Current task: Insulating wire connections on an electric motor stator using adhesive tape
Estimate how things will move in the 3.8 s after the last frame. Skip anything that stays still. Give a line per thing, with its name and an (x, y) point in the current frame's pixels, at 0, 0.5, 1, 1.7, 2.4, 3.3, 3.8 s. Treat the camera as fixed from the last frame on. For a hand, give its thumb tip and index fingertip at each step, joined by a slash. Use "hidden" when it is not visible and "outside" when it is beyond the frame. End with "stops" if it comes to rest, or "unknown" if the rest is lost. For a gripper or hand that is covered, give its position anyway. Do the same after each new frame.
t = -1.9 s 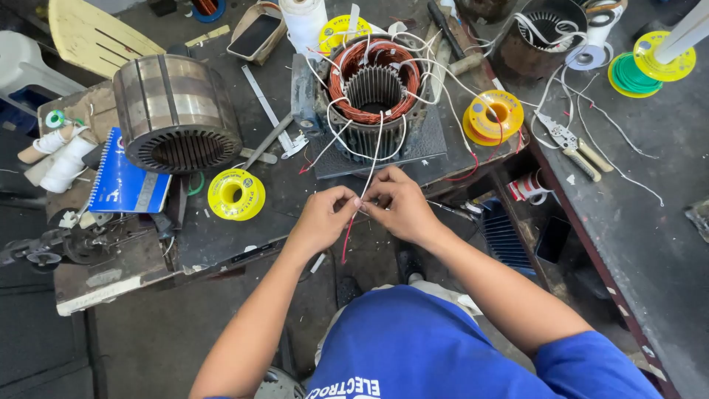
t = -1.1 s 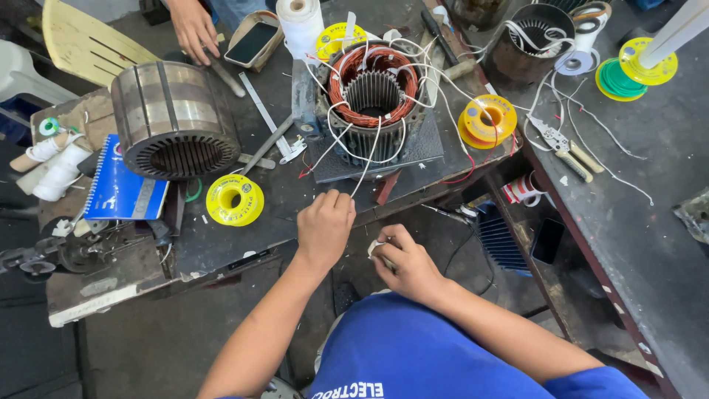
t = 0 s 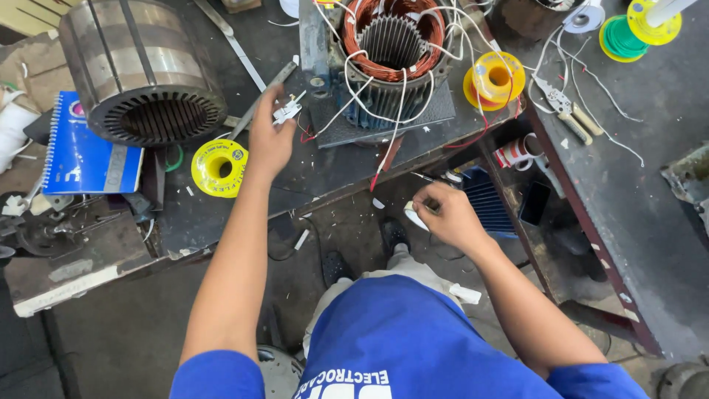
roll of masking tape: (418, 215) (415, 243) (391, 199) (333, 178) (341, 179) (314, 170) (320, 177)
white lead wire with red tip: (339, 112) (362, 123) (365, 136) (351, 125) (353, 119) (364, 105) (367, 101)
left hand: (292, 121)/(281, 89) (324, 149)/(318, 119) (332, 178)/(342, 174) (318, 175)/(324, 168) (318, 174)/(322, 174) (314, 177)/(314, 175) (316, 177)/(313, 174)
right hand: (416, 206)/(417, 204) (417, 230)/(413, 225) (386, 182)/(380, 179) (333, 169)/(323, 167) (337, 164)/(338, 129) (322, 172)/(316, 170) (316, 173)/(318, 168)

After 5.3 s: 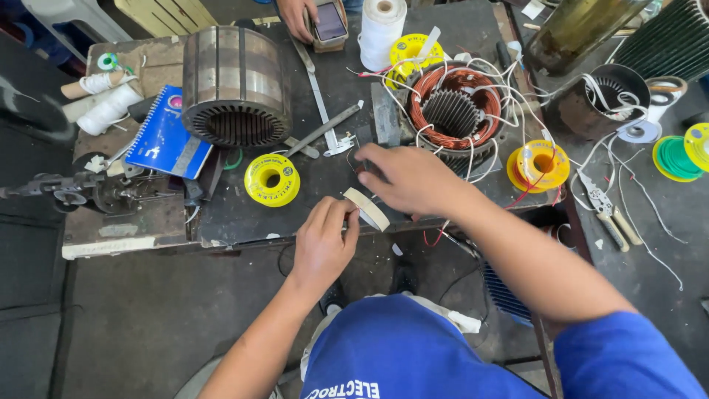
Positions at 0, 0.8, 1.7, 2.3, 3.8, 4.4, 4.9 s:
roll of masking tape: (367, 209) (358, 186) (378, 208) (352, 184) (375, 208) (356, 177) (375, 207)
white lead wire with red tip: (374, 195) (378, 189) (385, 179) (364, 187) (375, 186) (373, 185) (388, 168)
left hand: (356, 210)/(354, 212) (361, 207)/(360, 210) (349, 203)/(352, 202) (346, 201)/(348, 202) (359, 199)/(360, 196) (356, 198)/(356, 198) (347, 189)/(348, 190)
right hand: (364, 173)/(361, 161) (353, 179)/(345, 162) (395, 186)/(374, 166) (337, 173)/(333, 157) (382, 184)/(379, 179) (344, 161)/(344, 139) (387, 243)/(380, 205)

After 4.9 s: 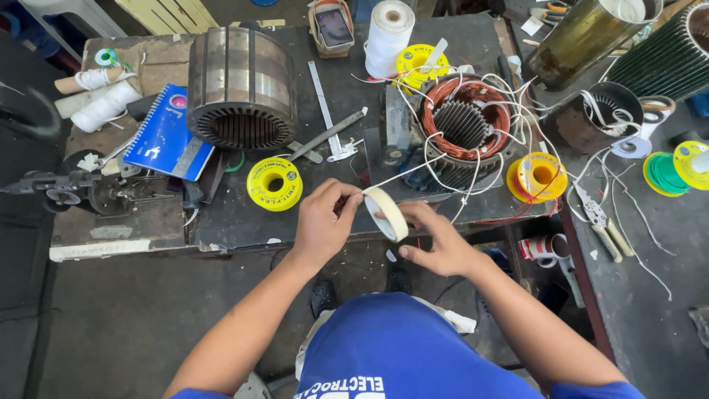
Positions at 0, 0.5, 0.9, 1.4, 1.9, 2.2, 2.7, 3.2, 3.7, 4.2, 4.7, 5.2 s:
roll of masking tape: (385, 214) (373, 198) (373, 205) (377, 213) (373, 204) (368, 187) (387, 221) (383, 213) (404, 221) (424, 227) (436, 235) (402, 267)
white lead wire with red tip: (401, 175) (410, 181) (433, 164) (437, 166) (382, 196) (383, 193) (408, 179) (413, 186) (412, 186) (412, 193) (415, 195) (403, 186)
left hand: (358, 195)/(359, 196) (367, 205)/(367, 205) (367, 205)/(367, 205) (369, 203)/(366, 198) (370, 203)/(368, 200) (368, 202)/(368, 201) (365, 196)/(365, 198) (382, 213)/(382, 211) (394, 221)/(393, 219) (410, 223)/(406, 221) (417, 222)/(418, 226) (395, 205)/(391, 211)
right hand: (398, 250)/(390, 212) (378, 215)/(384, 210) (374, 204)/(372, 198) (374, 204)/(378, 198) (354, 182)/(351, 167) (357, 167)/(356, 152) (402, 255)/(394, 231) (392, 227)/(387, 209) (406, 229)/(400, 216) (413, 225)/(413, 216) (428, 228)/(431, 226) (401, 272)/(402, 271)

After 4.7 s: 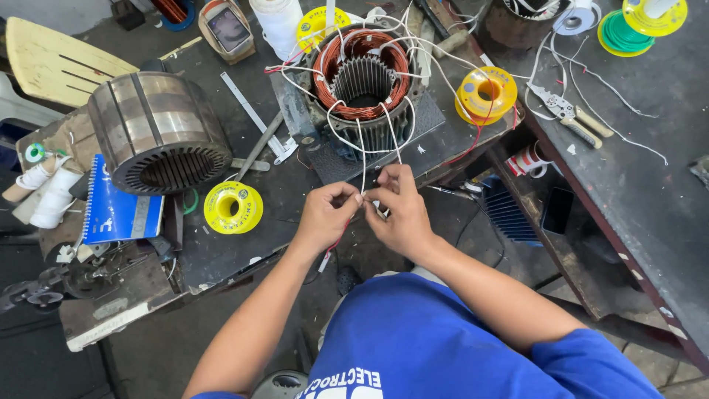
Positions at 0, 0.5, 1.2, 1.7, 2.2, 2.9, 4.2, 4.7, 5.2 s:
roll of masking tape: (378, 205) (360, 247) (384, 235) (414, 237) (447, 207) (455, 156) (389, 166) (386, 157) (394, 146)
white lead wire with red tip: (395, 146) (395, 146) (395, 146) (395, 146) (395, 146) (437, 112) (435, 143) stops
white lead wire with red tip: (363, 166) (346, 163) (356, 145) stops
white sleeved wire loop: (378, 152) (378, 152) (378, 152) (378, 152) (389, 146) (388, 132) (392, 136) (382, 125) (383, 122)
left hand: (361, 197)/(363, 200) (330, 191)/(328, 197) (327, 205)/(315, 187) (305, 163)/(297, 145) (388, 177)/(385, 156) (374, 140)/(374, 143) (385, 145)/(387, 147) (382, 146)/(384, 145) (385, 144)/(380, 139)
right hand: (368, 201)/(369, 198) (361, 252)/(361, 251) (386, 225)/(384, 223) (423, 225)/(417, 222) (440, 200)/(437, 198) (450, 144)/(449, 138) (402, 148)/(414, 119) (392, 136)/(391, 137) (389, 136)/(393, 136)

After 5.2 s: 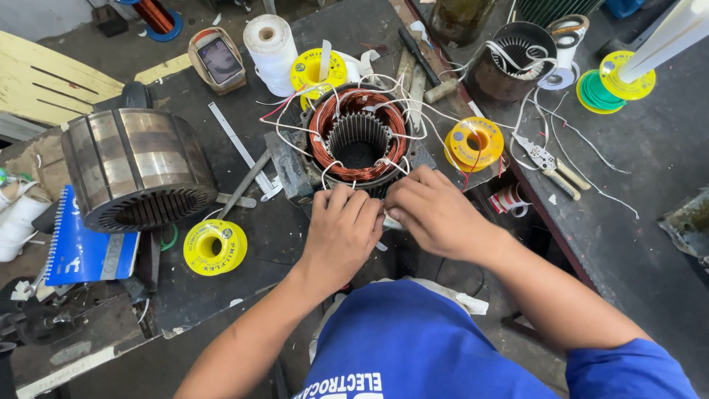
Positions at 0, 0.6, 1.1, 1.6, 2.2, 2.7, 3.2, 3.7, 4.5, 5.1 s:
roll of masking tape: (391, 219) (392, 215) (386, 215) (400, 252) (405, 255) (417, 262) (424, 261) (427, 252) (438, 188) (426, 200)
white sleeved wire loop: (383, 202) (365, 196) (401, 175) (400, 219) (398, 224) (403, 220) (416, 245) (344, 201) (369, 222) (404, 217)
left hand: (382, 213)/(377, 208) (378, 212)/(375, 209) (371, 207)/(369, 207) (393, 226)/(388, 227) (393, 234)/(384, 235) (398, 233)/(396, 221) (412, 245)/(408, 241) (412, 247)/(408, 246) (436, 224)/(431, 227) (399, 236)/(394, 231)
right hand: (388, 211)/(391, 208) (378, 196)/(364, 174) (393, 221)/(394, 196) (403, 256)/(409, 240) (400, 245)/(397, 244) (411, 247)/(409, 240) (420, 248)/(418, 246) (418, 263)/(418, 267) (415, 199)/(416, 189) (456, 203)/(452, 195)

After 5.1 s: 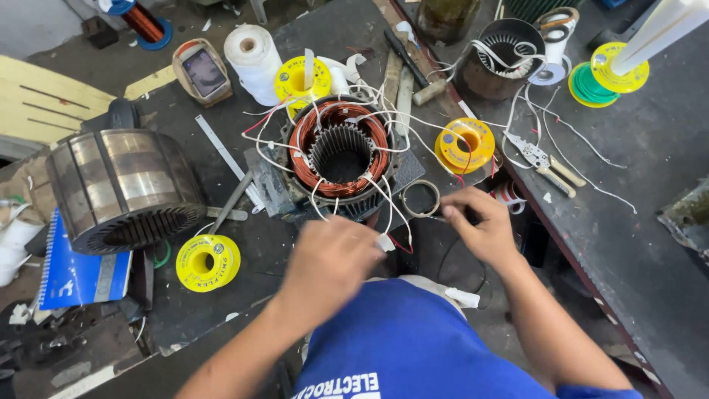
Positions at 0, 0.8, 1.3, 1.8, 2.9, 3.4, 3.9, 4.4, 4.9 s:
white sleeved wire loop: (385, 229) (364, 227) (358, 226) (342, 231) (373, 242) (353, 232) (350, 235) (377, 249) (369, 242)
left hand: (381, 250)/(377, 244) (357, 233)/(353, 227) (348, 227)/(345, 237) (341, 230)/(330, 231) (359, 236)/(355, 246) (360, 248)/(353, 254) (353, 238)/(342, 228) (376, 252)/(373, 249) (367, 246)/(362, 247)
right hand: (442, 209)/(438, 201) (365, 228)/(357, 216) (349, 206)/(335, 168) (342, 220)/(332, 191) (381, 251)/(377, 237) (355, 221)/(336, 194) (345, 233)/(338, 187) (379, 261)/(386, 240) (378, 253)/(377, 236)

